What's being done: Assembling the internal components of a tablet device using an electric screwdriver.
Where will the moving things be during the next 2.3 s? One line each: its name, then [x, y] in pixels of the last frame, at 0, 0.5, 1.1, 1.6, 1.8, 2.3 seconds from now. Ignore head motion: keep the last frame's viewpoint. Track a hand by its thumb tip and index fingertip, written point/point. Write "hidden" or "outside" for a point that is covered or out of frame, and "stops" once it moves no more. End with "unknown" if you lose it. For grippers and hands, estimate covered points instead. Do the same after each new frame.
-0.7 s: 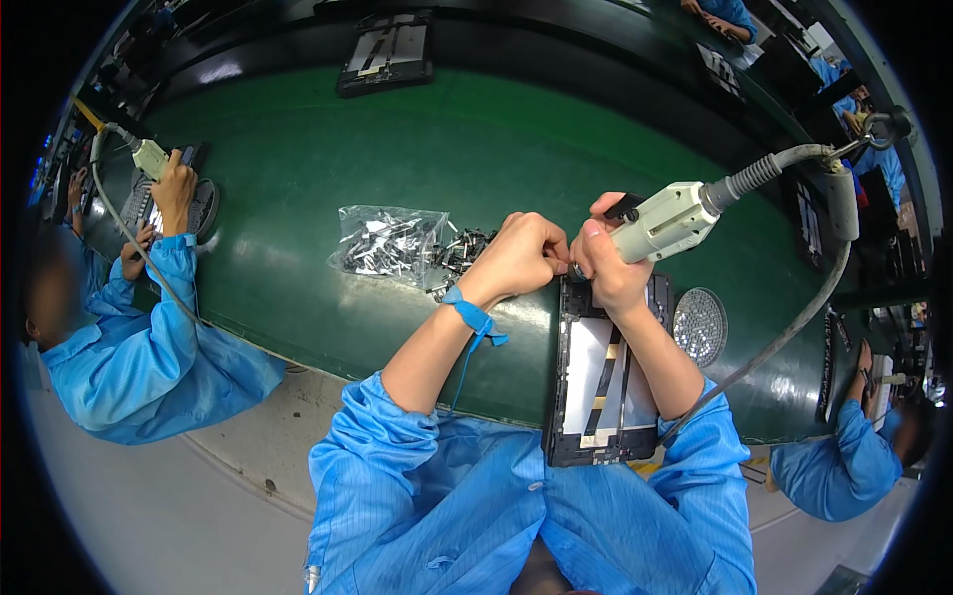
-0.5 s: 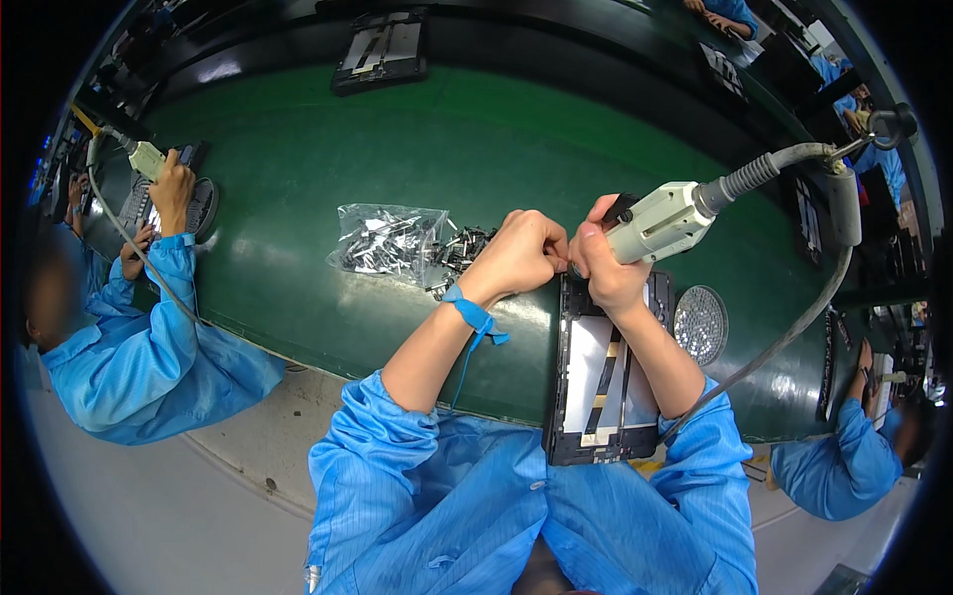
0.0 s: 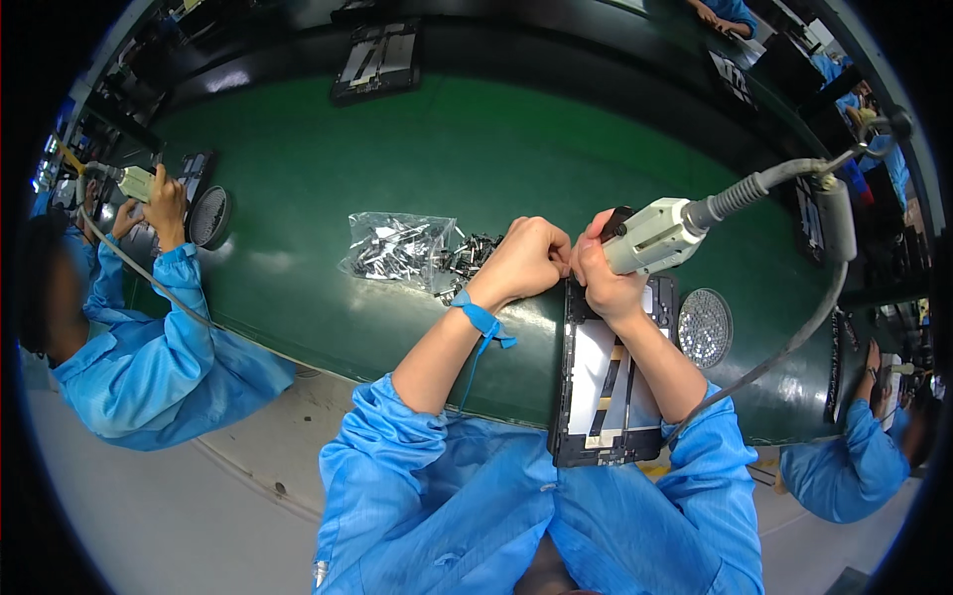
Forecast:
white corded electric screwdriver: [655, 238] [757, 211] [795, 217] [689, 207] stops
open black tablet with silver batteries: [612, 373] [612, 373] [620, 171] [602, 96] [592, 92] [592, 92]
open black tablet with silver batteries: [809, 216] [809, 216] [809, 216] [809, 216] [793, 204] [772, 177]
left hand: [556, 263]/[562, 263] [565, 438]/[542, 389] [590, 211]/[555, 199] [611, 170]/[574, 132] [634, 185]/[611, 146] [662, 195]/[651, 161]
right hand: [580, 239]/[590, 230] [705, 214]/[720, 183] [755, 243]/[754, 224] [778, 237]/[785, 234] [789, 234]/[811, 247] [770, 193]/[765, 206]

